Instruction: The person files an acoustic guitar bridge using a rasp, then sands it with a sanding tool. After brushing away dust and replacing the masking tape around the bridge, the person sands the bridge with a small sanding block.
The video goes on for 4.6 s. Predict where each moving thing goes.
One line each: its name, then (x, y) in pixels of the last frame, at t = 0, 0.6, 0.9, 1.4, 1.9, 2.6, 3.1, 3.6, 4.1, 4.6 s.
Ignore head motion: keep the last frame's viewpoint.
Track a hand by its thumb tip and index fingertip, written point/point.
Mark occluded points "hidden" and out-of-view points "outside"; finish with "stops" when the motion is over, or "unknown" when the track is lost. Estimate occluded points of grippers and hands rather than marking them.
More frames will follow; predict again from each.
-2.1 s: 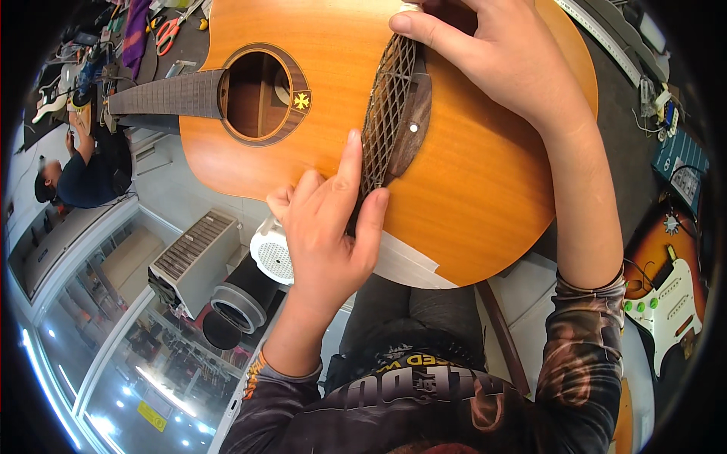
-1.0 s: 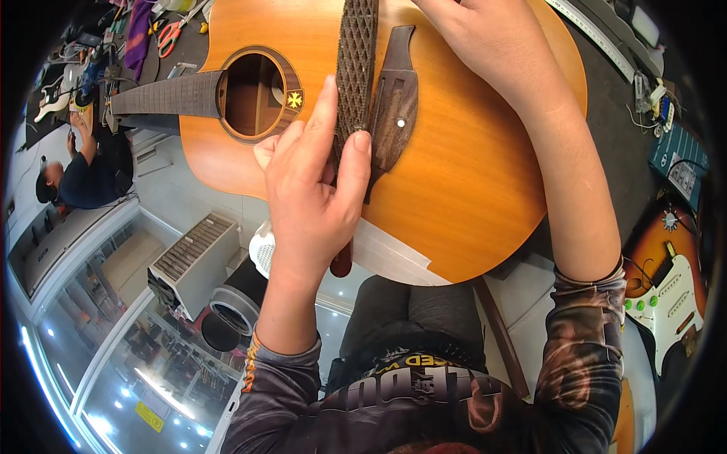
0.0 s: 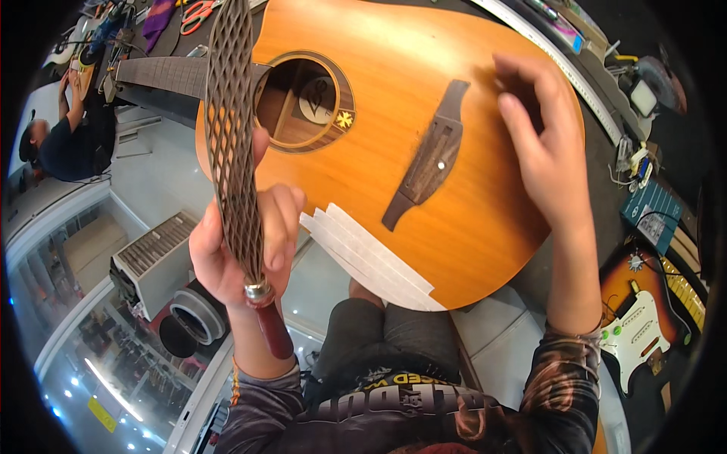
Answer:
lattice saw rasp with red handle: (236, 187) (209, 242) hidden hidden hidden hidden outside outside outside outside
clear plastic drawer: hidden hidden hidden hidden hidden hidden (413, 331) (413, 331) (376, 363) (370, 403)
left hand: (200, 206)/(261, 122) (207, 240)/(244, 187) (204, 269)/(235, 217) (372, 405)/(419, 364) outside/(550, 407) (432, 411)/(425, 399) (347, 374)/(341, 363) (331, 391)/(330, 378) (343, 383)/(346, 373) (371, 382)/(378, 375)
right hand: (510, 97)/(503, 64) (446, 187)/(426, 139) (367, 334)/(354, 309) (404, 382)/(420, 362) (424, 434)/(433, 411) (412, 401)/(395, 368) (381, 369)/(380, 363) (403, 380)/(408, 375) (348, 368)/(351, 364) (345, 365)/(339, 359)

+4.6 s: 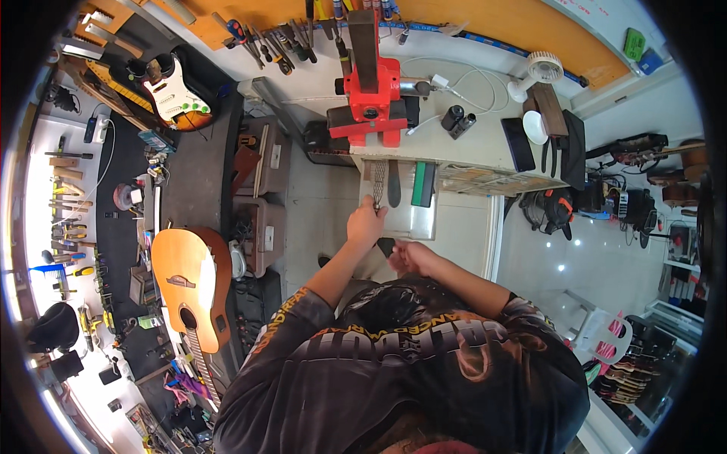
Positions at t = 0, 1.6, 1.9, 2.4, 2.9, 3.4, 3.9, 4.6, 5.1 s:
flat paddle-shaped sanding tool: (394, 184) (422, 238) (374, 253) (299, 248) (294, 264) (200, 288) (188, 290) (178, 289) (191, 291)
clear plastic drawer: (399, 202) (399, 202) (399, 202) (407, 176) (384, 169) hidden hidden hidden hidden
left hand: (386, 206)/(372, 205) (396, 202)/(393, 196) (366, 257)/(371, 257) (291, 248)/(301, 229) (303, 264)/(298, 254) (214, 286)/(200, 286) (200, 280)/(190, 288) (184, 279)/(178, 284) (199, 281)/(194, 285)
right hand: (392, 236)/(390, 245) (456, 241)/(451, 238) (403, 246)/(394, 240) (406, 194)/(406, 192) (354, 234)/(357, 230) (193, 271)/(196, 270) (186, 278)/(180, 280) (182, 271)/(173, 278) (197, 275)/(173, 277)

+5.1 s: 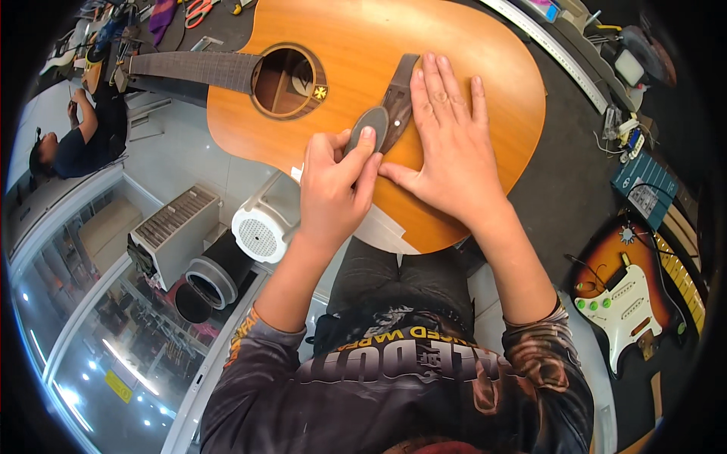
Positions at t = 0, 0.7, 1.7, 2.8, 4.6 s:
flat paddle-shaped sanding tool: (354, 157) (359, 151) (356, 161) (367, 134) (353, 135)
left hand: (375, 155)/(371, 130) (386, 140)/(376, 124) (384, 141)/(375, 125) (392, 121)/(385, 104) (376, 109)/(364, 92)

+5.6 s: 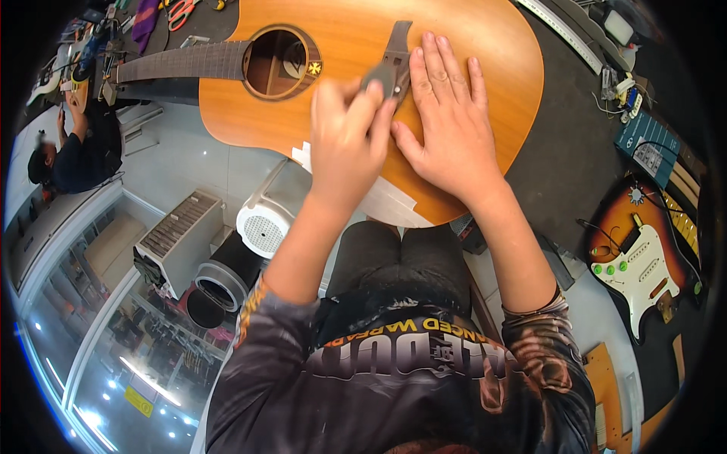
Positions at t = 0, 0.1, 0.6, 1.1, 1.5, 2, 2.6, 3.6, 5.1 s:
flat paddle-shaped sanding tool: (365, 116) (370, 94) (364, 123) (375, 82) (367, 102) (369, 95) (368, 78) (368, 84) (361, 108)
left hand: (389, 102)/(379, 88) (394, 81)/(383, 62) (390, 109)/(380, 93) (401, 65)/(393, 47) (395, 88)/(385, 62) (397, 78)/(389, 52) (396, 62)/(389, 36) (397, 67)/(387, 43) (389, 93)/(382, 69)

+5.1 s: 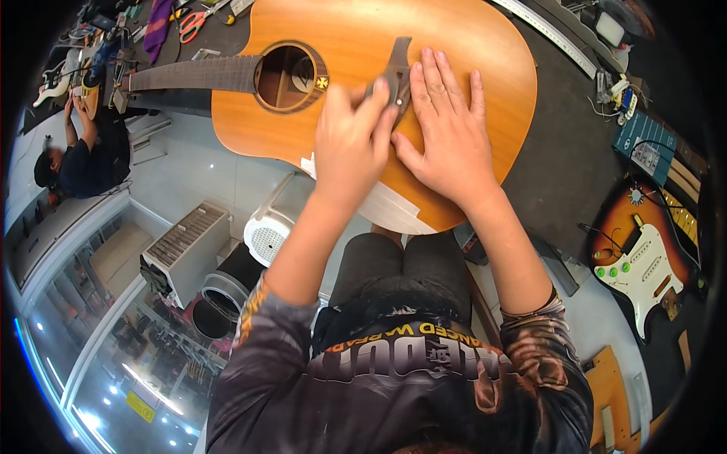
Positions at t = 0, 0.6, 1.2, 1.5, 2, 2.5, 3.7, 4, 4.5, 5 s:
flat paddle-shaped sanding tool: (367, 120) (360, 133) (364, 132) (364, 132) (377, 87) (336, 107) (445, 167) (462, 240) hidden hidden
purple cloth: (158, 26) (158, 26) (158, 26) (158, 26) (158, 26) (158, 26) (158, 26) (158, 26) (155, 15) (137, 1)
left hand: (393, 106)/(385, 83) (387, 123)/(379, 98) (390, 119)/(382, 96) (392, 114)/(384, 91) (402, 69)/(394, 46) (339, 46)/(333, 24) (169, 86)/(186, 105) (161, 58)/(167, 55) (208, 4)/outside (157, 3)/outside

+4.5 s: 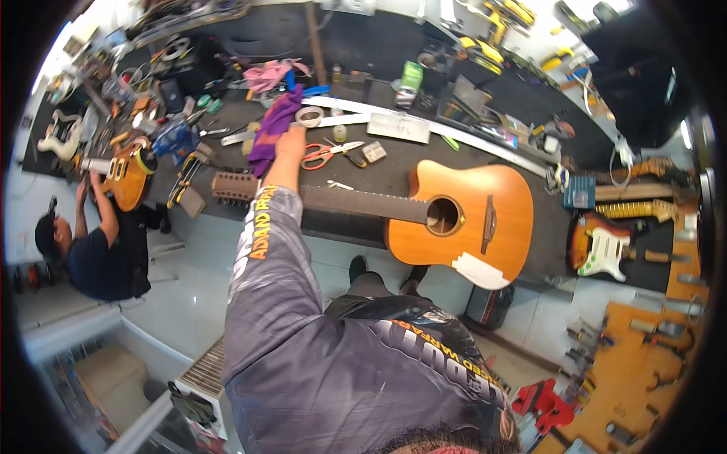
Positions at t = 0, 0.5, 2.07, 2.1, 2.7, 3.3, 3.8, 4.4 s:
purple cloth: (276, 125) (269, 102) (301, 120) stops
brush with yellow and black handle: hidden hidden (469, 237) (467, 235) (481, 228) (495, 231) (472, 231) (459, 255)
left hand: (299, 133)/(300, 130) (259, 110)/(259, 97) (479, 206)/(473, 208) (475, 208)/(468, 211) (489, 213)/(480, 214) (506, 210)/(497, 211) (483, 212)/(470, 217) (464, 233)/(462, 236)
right hand: (463, 355)/(463, 356) (449, 364)/(447, 365) (510, 242)/(513, 244) stops

